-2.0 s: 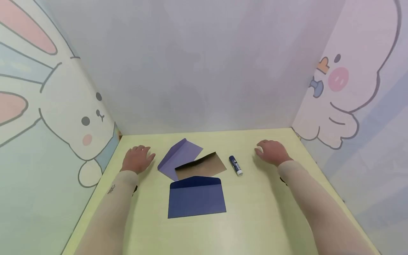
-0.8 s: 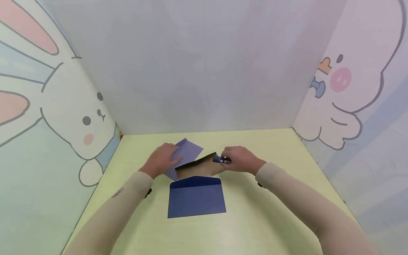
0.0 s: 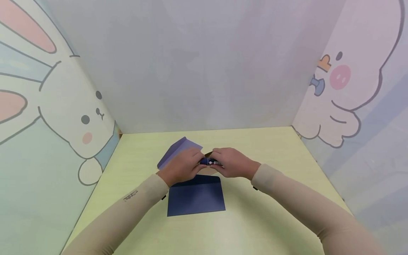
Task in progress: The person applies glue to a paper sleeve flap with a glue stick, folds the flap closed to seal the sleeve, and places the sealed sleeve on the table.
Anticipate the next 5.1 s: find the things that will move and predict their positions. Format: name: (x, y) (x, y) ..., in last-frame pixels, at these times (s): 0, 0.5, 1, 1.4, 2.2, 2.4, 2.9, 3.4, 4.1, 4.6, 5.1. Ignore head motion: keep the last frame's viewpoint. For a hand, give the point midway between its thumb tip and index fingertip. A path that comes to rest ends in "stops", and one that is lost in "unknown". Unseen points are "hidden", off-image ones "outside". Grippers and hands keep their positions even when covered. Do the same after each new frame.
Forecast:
blue and white glue stick: (214, 162) (212, 161) (211, 157) (211, 150) (212, 141) (211, 141) (208, 143) (214, 144) (217, 147) (217, 141) (207, 152)
dark blue glue stick cap: (205, 161) (204, 160) (202, 156) (202, 148) (203, 140) (201, 138) (196, 141) (174, 147) (150, 157) stops
left hand: (205, 166) (204, 165) (202, 163) (202, 155) (206, 145) (203, 144) (198, 148) (176, 150) (148, 164) (149, 158) (200, 161)
right hand: (211, 167) (212, 165) (211, 160) (212, 152) (213, 142) (211, 141) (210, 143) (216, 144) (220, 147) (215, 146) (205, 151)

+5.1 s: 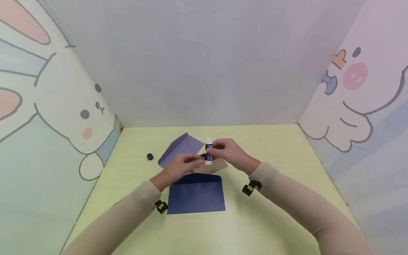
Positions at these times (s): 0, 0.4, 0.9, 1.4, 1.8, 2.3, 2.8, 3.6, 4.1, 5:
left hand: (201, 161) (212, 167) (209, 170) (209, 171) (211, 169) (210, 171) (206, 174) (211, 170) (208, 175) (211, 172)
right hand: (207, 151) (207, 154) (206, 156) (206, 158) stops

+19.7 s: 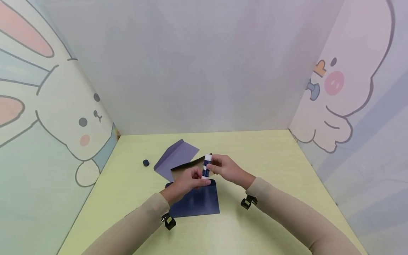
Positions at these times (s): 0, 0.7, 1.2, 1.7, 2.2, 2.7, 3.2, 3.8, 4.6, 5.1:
left hand: (206, 183) (210, 180) (206, 183) (210, 180) (212, 177) (207, 177) (212, 174) (208, 178) (208, 178) (211, 175)

